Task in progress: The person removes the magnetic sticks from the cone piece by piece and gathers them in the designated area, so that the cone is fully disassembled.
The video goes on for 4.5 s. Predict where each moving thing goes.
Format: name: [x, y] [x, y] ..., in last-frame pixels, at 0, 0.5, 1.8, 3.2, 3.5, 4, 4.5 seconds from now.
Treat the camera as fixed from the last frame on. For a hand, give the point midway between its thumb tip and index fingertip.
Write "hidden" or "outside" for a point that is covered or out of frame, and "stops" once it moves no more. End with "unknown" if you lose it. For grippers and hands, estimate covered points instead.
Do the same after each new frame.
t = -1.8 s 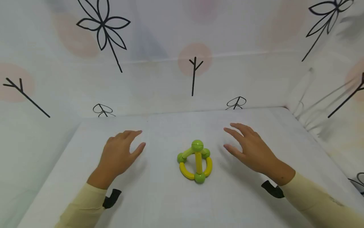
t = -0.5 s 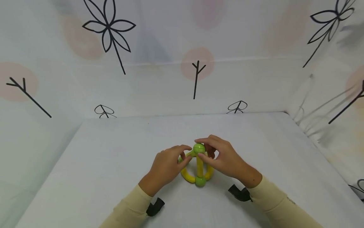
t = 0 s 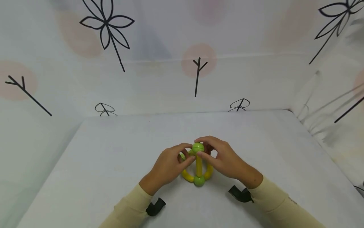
green magnetic ball: [198, 148] [197, 149] [198, 150] [214, 135] [218, 139] stops
right hand: [201, 150] [200, 151] [201, 151] [218, 136] [222, 140] [225, 141] [224, 142]

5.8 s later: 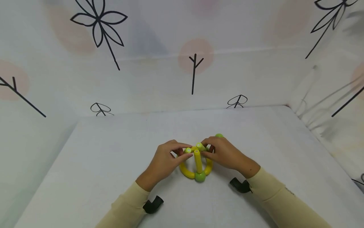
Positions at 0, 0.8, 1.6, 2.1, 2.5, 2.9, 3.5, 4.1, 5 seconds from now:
lime green magnetic stick: [203, 148] [214, 150] [223, 151] [224, 154] [225, 155] [225, 155] [225, 155] [227, 157] [227, 157]
lime green magnetic stick: [187, 151] [184, 151] [174, 144] [169, 146] [168, 151] [169, 153] stops
left hand: [197, 153] [193, 152] [179, 142] [174, 146] [173, 151] [173, 154] [173, 156] [180, 149] [198, 170]
right hand: [206, 153] [216, 155] [222, 154] [221, 158] [222, 159] [222, 159] [222, 159] [220, 154] [203, 157]

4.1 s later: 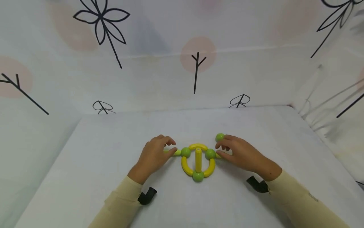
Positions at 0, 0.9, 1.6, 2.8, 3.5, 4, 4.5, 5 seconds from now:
straight yellow magnetic stick: [198, 160] [198, 160] [202, 159] [203, 160] [225, 137] [244, 133] stops
left hand: [181, 149] [199, 169] [204, 175] stops
right hand: [222, 153] [205, 156] [208, 155] [209, 153] [229, 129] [247, 129] stops

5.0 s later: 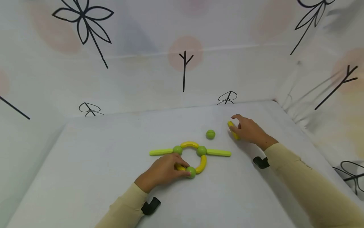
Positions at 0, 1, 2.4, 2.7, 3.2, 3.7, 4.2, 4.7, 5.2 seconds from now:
lime green magnetic stick: [219, 153] [217, 152] [214, 154] [214, 152] [224, 136] [243, 126] [239, 129] stops
left hand: [197, 173] [203, 155] [205, 152] [205, 152] [205, 153] [205, 153] [205, 152] [204, 152] [183, 142]
right hand: [236, 124] [216, 154] [214, 156] [214, 155] [225, 132] [244, 121] [242, 123] [232, 120] [206, 136]

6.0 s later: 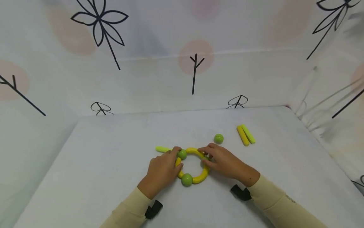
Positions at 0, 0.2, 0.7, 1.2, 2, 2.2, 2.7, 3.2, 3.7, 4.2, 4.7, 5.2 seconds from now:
lime green magnetic stick: [166, 151] [168, 148] [174, 145] [182, 146] [187, 152] [186, 153] [191, 155] [198, 162] [199, 167] [200, 166] [201, 160] [212, 139]
ring of curved yellow sticks and green balls: [192, 166] [191, 168] [185, 174] [176, 176] stops
left hand: [187, 159] [185, 157] [182, 160] [183, 161] [189, 165] stops
right hand: [206, 158] [205, 161] [204, 168] [200, 178] [193, 149] [191, 156] [195, 158] [201, 165] [203, 170] [203, 168] [204, 162] [215, 139]

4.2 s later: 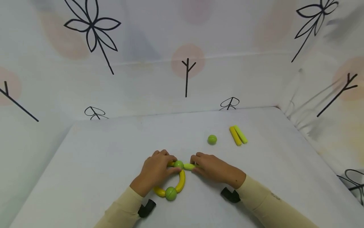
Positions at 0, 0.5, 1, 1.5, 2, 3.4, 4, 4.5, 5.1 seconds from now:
lime green magnetic stick: [194, 167] [195, 161] [205, 139] [223, 128] [227, 137] stops
left hand: [184, 167] [184, 167] [184, 168] [184, 167] [184, 167] [172, 165] [176, 166] stops
right hand: [197, 169] [198, 163] [208, 140] [229, 129] [232, 135] [196, 159] [183, 167] [185, 171] [186, 171]

